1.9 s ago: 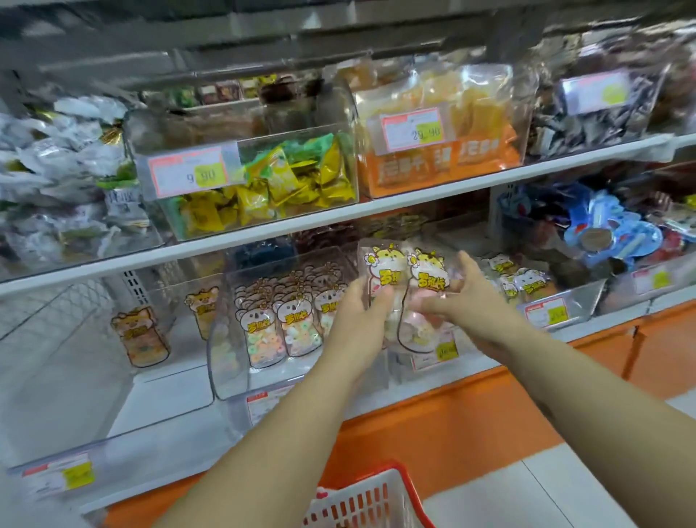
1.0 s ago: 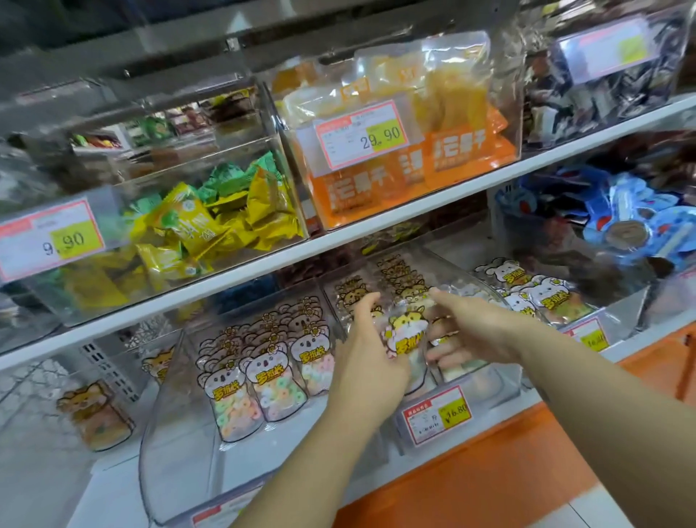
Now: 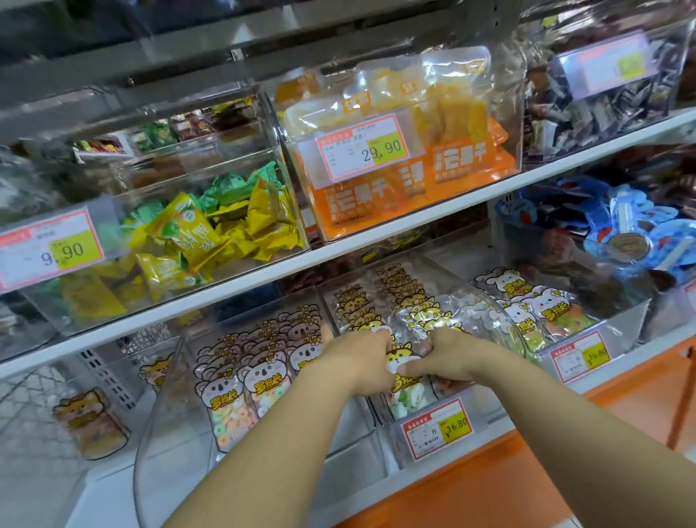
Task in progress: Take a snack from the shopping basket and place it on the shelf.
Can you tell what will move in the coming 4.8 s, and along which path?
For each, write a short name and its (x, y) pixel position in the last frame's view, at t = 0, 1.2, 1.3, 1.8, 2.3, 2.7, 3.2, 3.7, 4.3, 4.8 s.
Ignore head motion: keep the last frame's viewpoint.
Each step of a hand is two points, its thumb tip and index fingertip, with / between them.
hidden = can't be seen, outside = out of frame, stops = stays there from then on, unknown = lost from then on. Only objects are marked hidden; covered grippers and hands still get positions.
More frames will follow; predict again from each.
yellow deer marshmallow pouch: (405, 381) (405, 385) (404, 387) (403, 391) (400, 386) (415, 382) (421, 395) stops
yellow deer marshmallow pouch: (446, 376) (451, 332) (450, 331) (450, 340) (454, 340) (450, 340) (449, 349) stops
left hand: (393, 375)/(384, 353) (411, 402)/(387, 339) (410, 403)/(375, 348) (407, 401)/(374, 363) (386, 383)/(373, 345) (380, 393)/(401, 385) (391, 407)/(418, 396) outside outside outside
right hand: (394, 378)/(428, 368) (405, 397)/(424, 371) (403, 399)/(430, 376) (409, 409)/(441, 388) (404, 391)/(433, 380) (439, 386)/(459, 377) (446, 373)/(451, 357) outside outside outside

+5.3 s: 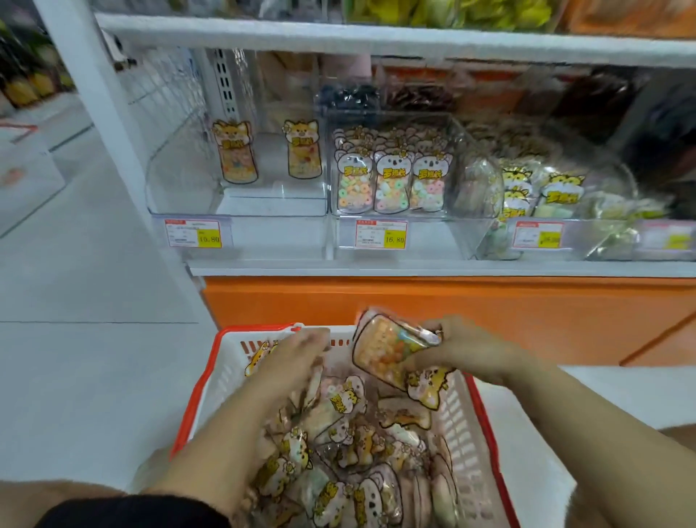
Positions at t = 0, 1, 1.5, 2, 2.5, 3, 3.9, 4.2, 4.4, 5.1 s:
orange fox candy pouch: (398, 357) (437, 278) (411, 304) (387, 312) (406, 336) (418, 326) (310, 211) (263, 119) (262, 138) (272, 161)
orange fox candy pouch: hidden (389, 264) (359, 295) (351, 299) (377, 394) (334, 324) (295, 271) hidden hidden hidden
orange fox candy pouch: hidden (327, 304) (322, 297) (305, 294) (325, 344) (315, 352) (267, 214) hidden hidden hidden
left hand: (330, 335)/(334, 336) (311, 310)/(318, 314) (336, 292)/(356, 299) (354, 314)/(336, 290) (337, 326)/(340, 329) (332, 341)/(334, 327) (303, 248)/(297, 232) (259, 159)/(241, 125) (260, 172)/(261, 145) (257, 181)/(260, 179)
right hand: (401, 373)/(405, 357) (438, 284)/(438, 270) (412, 312)/(394, 310) (384, 324)/(360, 323) (412, 337)/(417, 331) (421, 324)/(410, 308) (295, 246)/(299, 231) (259, 163)/(262, 129) (273, 162)/(271, 140) (280, 176)/(303, 173)

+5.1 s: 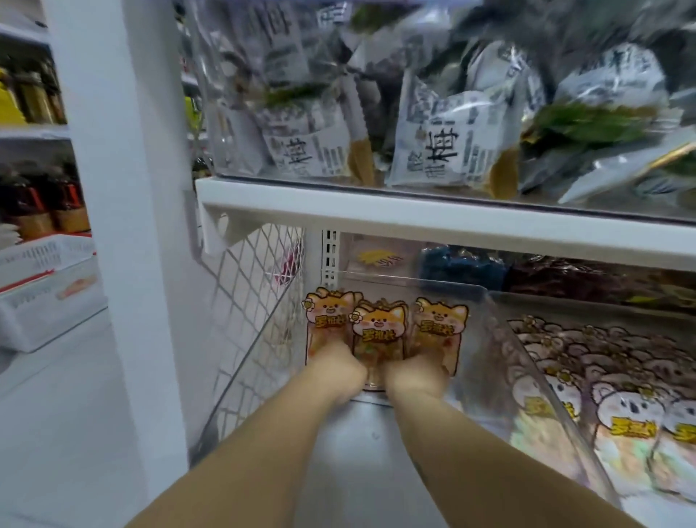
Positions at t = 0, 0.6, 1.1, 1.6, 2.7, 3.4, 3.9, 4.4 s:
orange fox candy pouch: (378, 342) (385, 349) (412, 358) (433, 342) stops
orange fox candy pouch: hidden (378, 308) (375, 349) (353, 348) (378, 336) (380, 330) stops
left hand: (354, 371)/(356, 365) (354, 359)/(352, 343) (351, 356)/(359, 350) (329, 348)/(323, 340) (352, 346)/(344, 348) (337, 334)/(334, 288) (318, 314)/(332, 282) (318, 301)/(325, 290)
right hand: (385, 363)/(415, 357) (394, 368)/(410, 367) (417, 375)/(437, 369) (420, 361)/(460, 362) (410, 374)/(415, 348) (380, 379)/(362, 340) (378, 385)/(366, 337) (382, 389)/(374, 335)

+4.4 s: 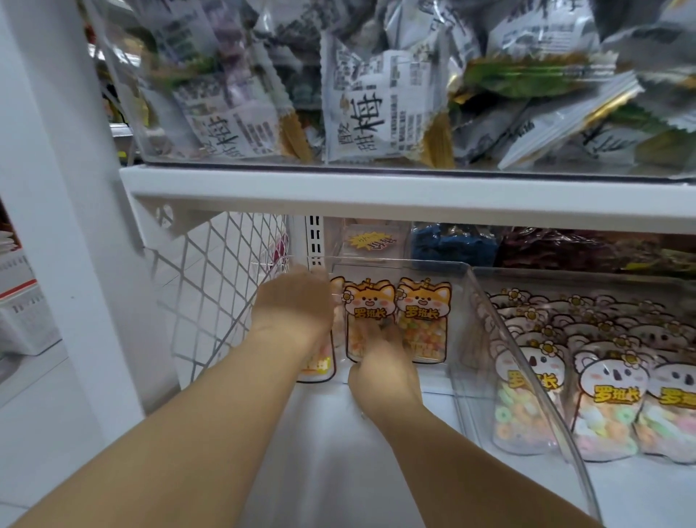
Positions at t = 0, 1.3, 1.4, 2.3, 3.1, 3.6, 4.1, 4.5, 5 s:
orange fox candy pouch: (370, 316) (357, 328) (355, 328) (367, 319) (355, 315) stops
left hand: (301, 289)/(310, 277) (308, 342)/(318, 309) (324, 374)/(329, 341) (341, 384)/(365, 344) (382, 412)/(387, 360) outside outside outside outside
right hand: (372, 371)/(362, 319) (390, 346)/(401, 340) (382, 354)/(382, 349) (383, 360)/(394, 331) (404, 378)/(414, 324) outside outside outside outside

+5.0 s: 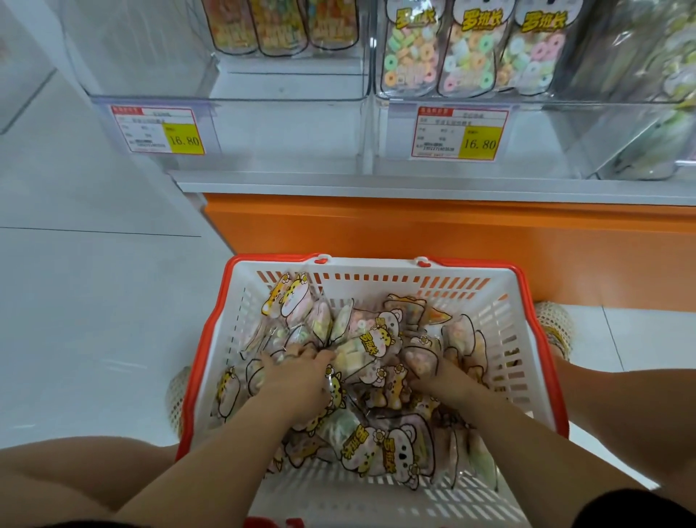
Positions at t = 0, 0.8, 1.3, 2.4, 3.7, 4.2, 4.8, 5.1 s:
orange fox candy pouch: hidden (432, 319) (390, 259) (315, 108) (319, 6) (326, 14) outside outside
koala ring candy pouch: (421, 359) (454, 266) (505, 206) (431, 143) (413, 59) (411, 58) (418, 48) (418, 46)
left hand: (326, 384)/(334, 351) (422, 348)/(405, 270) (344, 251)/(353, 251) (390, 172)/(390, 113) (300, 33)/(294, 22) (317, 30)/outside (319, 25)/(293, 2) (315, 63)/(319, 41)
right hand: (405, 393)/(413, 370) (459, 338)/(442, 293) (502, 214)/(472, 221) (585, 69)/outside (428, 53)/(438, 6) (429, 50)/(436, 0) (432, 44)/outside (460, 62)/(459, 36)

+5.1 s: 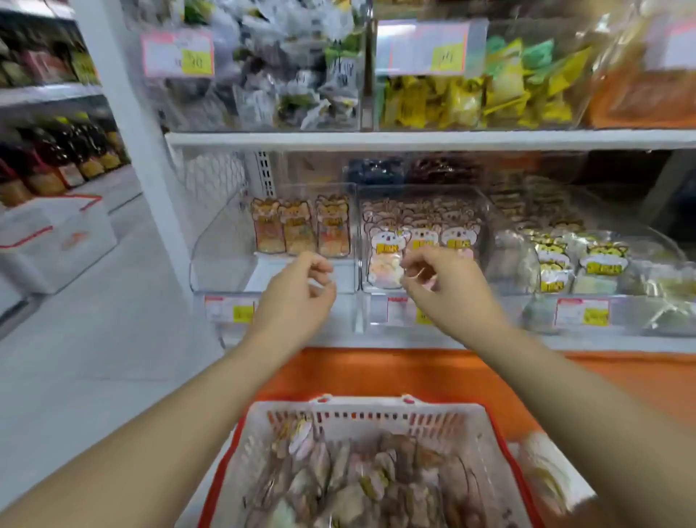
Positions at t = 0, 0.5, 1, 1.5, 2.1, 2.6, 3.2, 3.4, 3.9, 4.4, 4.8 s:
yellow deer marshmallow pouch: hidden hidden (301, 512) (319, 467) (395, 440) (570, 277) (617, 272) (610, 290) (609, 278) (599, 281) (627, 269)
yellow deer marshmallow pouch: (364, 508) (364, 508) (360, 497) (413, 460) (411, 461) (602, 297) hidden hidden hidden hidden hidden
left hand: (329, 283)/(332, 274) outside/(310, 519) outside (318, 467)/(317, 452) (398, 452)/(387, 435) (569, 292)/(553, 284) (613, 291)/(583, 283) (598, 298)/(567, 285) (575, 297)/(563, 305) (570, 299)/(558, 309) (586, 286)/(601, 290)
right hand: (405, 282)/(403, 271) outside (369, 508)/outside (431, 450)/(423, 453) (422, 420)/(414, 420) (580, 275)/(596, 239) (641, 275)/(650, 253) (639, 283)/(641, 253) (602, 275)/(616, 303) (586, 292)/(594, 315) (607, 285)/(600, 288)

